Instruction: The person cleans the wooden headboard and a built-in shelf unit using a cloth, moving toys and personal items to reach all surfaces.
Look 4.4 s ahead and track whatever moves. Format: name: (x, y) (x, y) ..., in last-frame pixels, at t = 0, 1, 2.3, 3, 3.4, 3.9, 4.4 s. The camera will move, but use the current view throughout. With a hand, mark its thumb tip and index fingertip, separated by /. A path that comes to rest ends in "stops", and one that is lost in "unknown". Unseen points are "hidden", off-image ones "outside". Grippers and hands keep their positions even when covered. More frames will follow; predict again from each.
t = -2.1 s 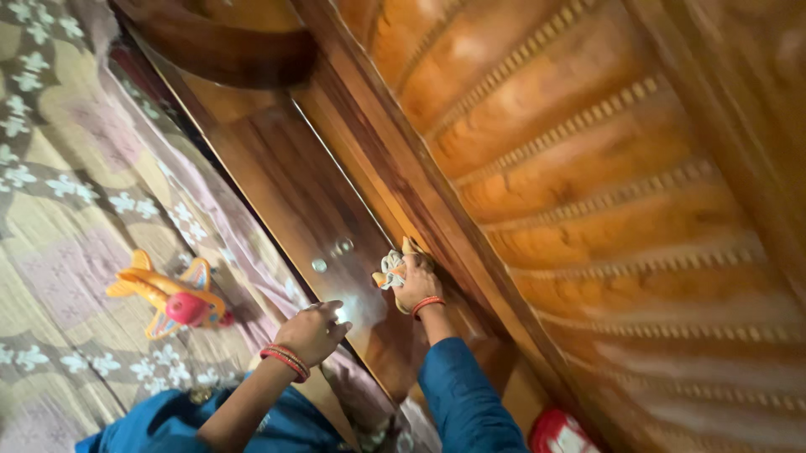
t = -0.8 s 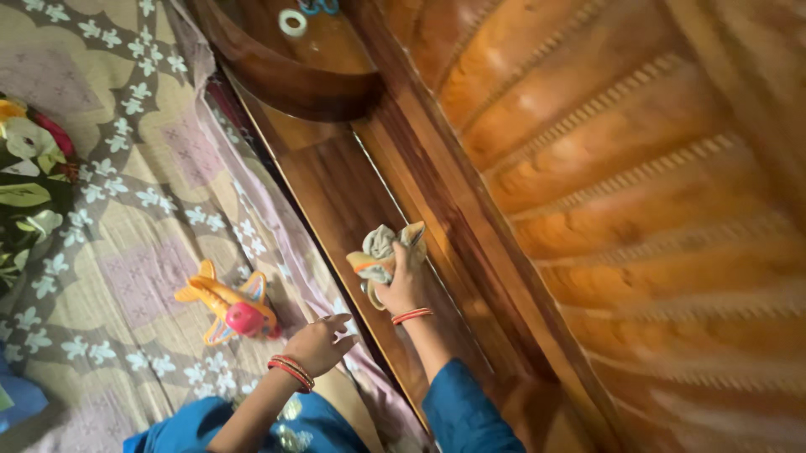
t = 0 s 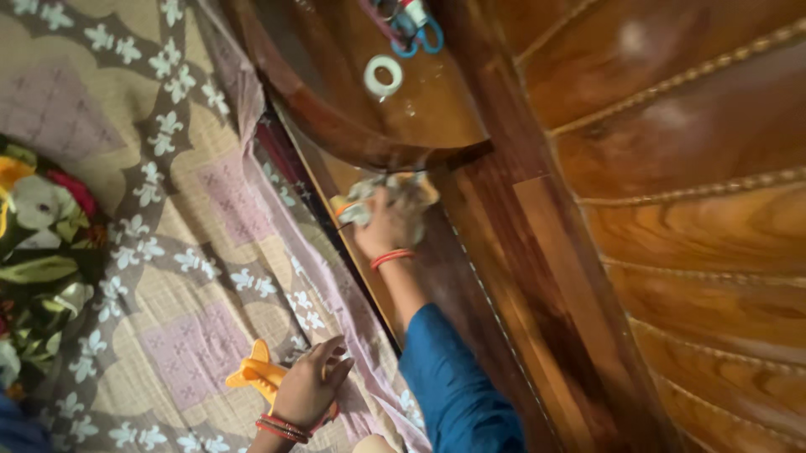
grey and orange cloth: (382, 196) (371, 421) (426, 328) (319, 298) (250, 235) (235, 217) (263, 136)
left hand: (351, 362)/(341, 337) outside (265, 371)/(256, 328) (45, 378)/(60, 331) outside outside (139, 202)/(145, 174)
right hand: (357, 216)/(379, 188) (372, 445)/(384, 395) (412, 350)/(427, 302) (308, 327)/(334, 270) (252, 291)/(267, 204) (229, 254)/(253, 175) (256, 158)/(279, 101)

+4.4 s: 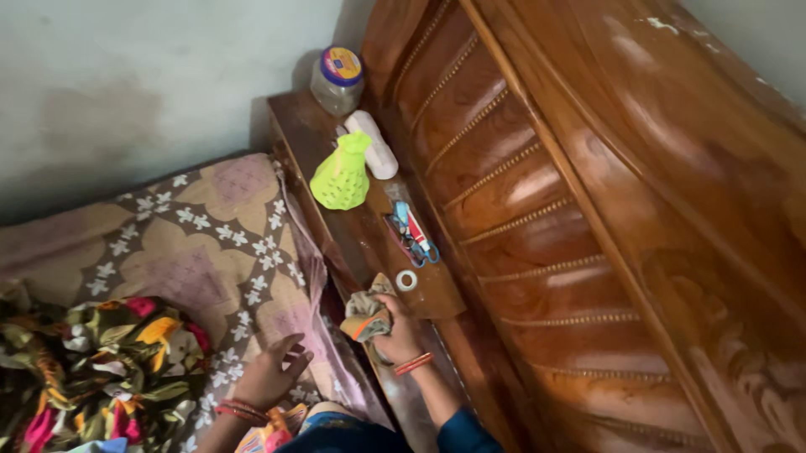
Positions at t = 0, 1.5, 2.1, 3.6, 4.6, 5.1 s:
grey and orange cloth: (368, 315) (279, 295) (337, 252) (280, 252) (342, 202) (342, 201)
lime green plastic cone toy: (343, 175) (343, 175) (343, 175) (188, 242) (202, 238) (202, 238)
left hand: (309, 356)/(301, 336) (193, 316)/(195, 289) (327, 205)/(315, 171) (188, 243)/(184, 215) (298, 226)/(300, 211) (320, 163)/(312, 143)
right hand: (366, 326)/(373, 295) (284, 312)/(288, 273) (342, 271)/(342, 233) (271, 278)/(283, 237) (338, 224)/(336, 193) (323, 223)/(341, 183)

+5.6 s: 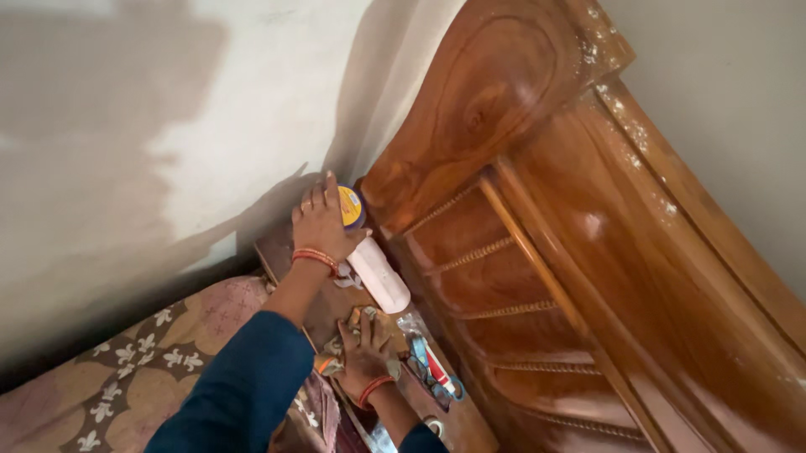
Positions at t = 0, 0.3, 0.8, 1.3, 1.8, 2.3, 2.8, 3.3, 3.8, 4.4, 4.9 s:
grey and orange cloth: (353, 342) (349, 346) (355, 347) (349, 351) (352, 348) (358, 345) (354, 345) (361, 346) (374, 342) (374, 349) (343, 345)
clear jar with blue and yellow lid: (344, 211) (330, 214) (218, 348) hidden hidden hidden hidden (245, 402) stops
pale pink oblong case: (378, 274) (378, 274) (378, 274) (378, 274) (378, 274) (378, 274) (378, 274) (378, 274) (378, 272) (377, 272) (362, 267)
small lilac hair claw clip: (348, 277) (348, 277) (348, 277) (348, 277) (348, 277) (348, 277) (348, 277) (353, 296) hidden hidden hidden
left hand: (366, 236)/(326, 174) (352, 224)/(306, 168) (233, 365)/(206, 325) (258, 374)/(234, 340) (339, 296)/(324, 303) (337, 283)/(321, 299) (331, 286)/(331, 287) (337, 273)/(350, 278) (384, 275)/(375, 284) (385, 271)/(358, 276) (368, 270)/(345, 275)

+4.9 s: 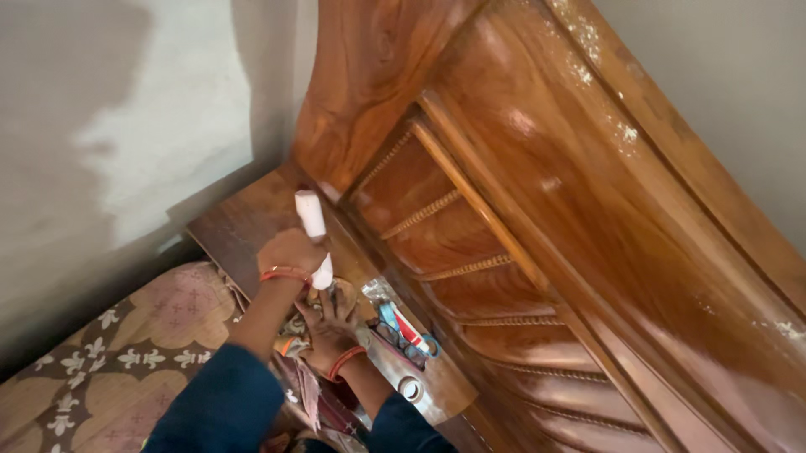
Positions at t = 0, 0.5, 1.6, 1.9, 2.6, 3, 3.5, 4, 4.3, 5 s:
grey and orange cloth: (317, 318) (319, 313) (328, 323) (326, 320) (314, 335) (251, 299) (212, 249) (298, 224) (333, 273) (272, 313)
pale pink oblong case: (314, 239) (283, 244) (158, 391) (148, 392) (162, 395) stops
left hand: (327, 239)/(305, 248) (298, 253)/(275, 259) (185, 385)/(143, 391) (206, 369)/(167, 361) (250, 378)/(231, 351) (240, 367)/(227, 346) (239, 337)/(225, 317) (253, 388)/(240, 372) (291, 425)/(274, 396) (278, 383)/(261, 358)
right hand: (300, 356)/(300, 301) (303, 354)/(302, 301) (315, 356)/(311, 303) (314, 356)/(306, 304) (313, 372)/(295, 332) (238, 331)/(211, 295) (201, 273)/(190, 230) (283, 234)/(303, 200) (325, 283)/(348, 250) (262, 328)/(253, 300)

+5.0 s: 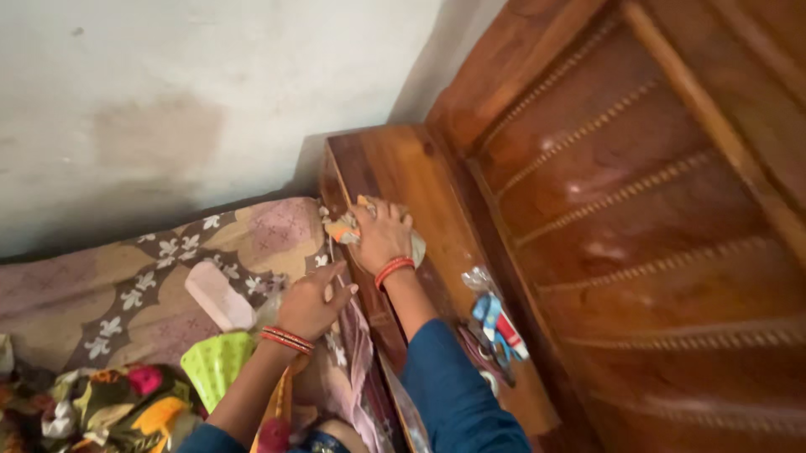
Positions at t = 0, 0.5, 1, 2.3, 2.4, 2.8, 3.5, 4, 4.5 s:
grey and orange cloth: (365, 229) (363, 140) (422, 198) (408, 292) (419, 282) (418, 282) (401, 244) (357, 154) (373, 193)
left hand: (351, 291)/(341, 265) (327, 271)/(319, 247) (344, 306)/(340, 279) (466, 443)/(467, 391) outside outside outside (346, 331)/(340, 311) (341, 321)/(335, 305)
right hand: (351, 240)/(354, 209) (348, 145)/(359, 124) (410, 203)/(427, 186) (404, 312)/(421, 258) (410, 311)/(424, 265) (410, 323)/(417, 288) (411, 265)/(407, 229) (367, 166)/(354, 135) (367, 213)/(358, 195)

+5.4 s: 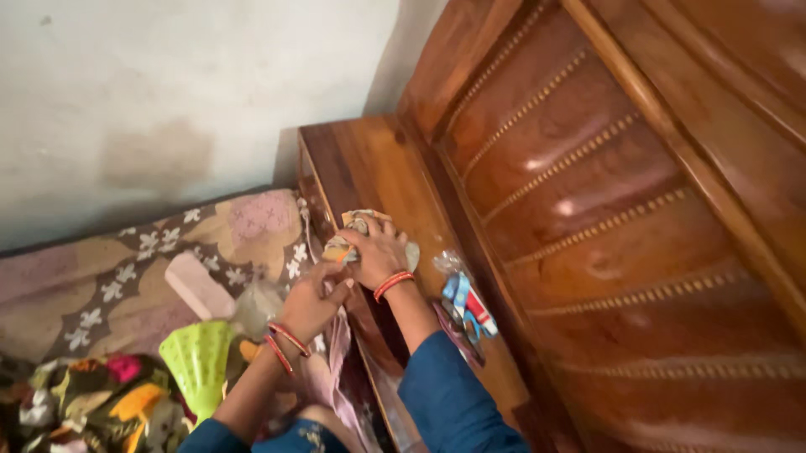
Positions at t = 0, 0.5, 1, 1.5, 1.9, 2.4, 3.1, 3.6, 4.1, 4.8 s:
grey and orange cloth: (359, 239) (351, 142) (383, 156) (402, 218) (363, 145) (394, 200) (440, 205) (420, 215) (366, 149) (371, 208)
left hand: (350, 286)/(339, 268) (363, 269)/(345, 222) (359, 261)/(339, 216) (361, 258)/(336, 212) (363, 265)/(339, 221) (357, 253)/(338, 214) (363, 261)/(339, 216) (362, 252)/(342, 211) (365, 263)/(342, 219) (345, 263)/(332, 232)
right hand: (350, 269)/(340, 236) (340, 158)/(340, 132) (375, 173)/(389, 140) (393, 230)/(413, 210) (350, 149)/(363, 116) (386, 212)/(400, 176) (415, 197)/(423, 188) (411, 208)/(426, 191) (355, 161)/(373, 135) (361, 224)/(380, 202)

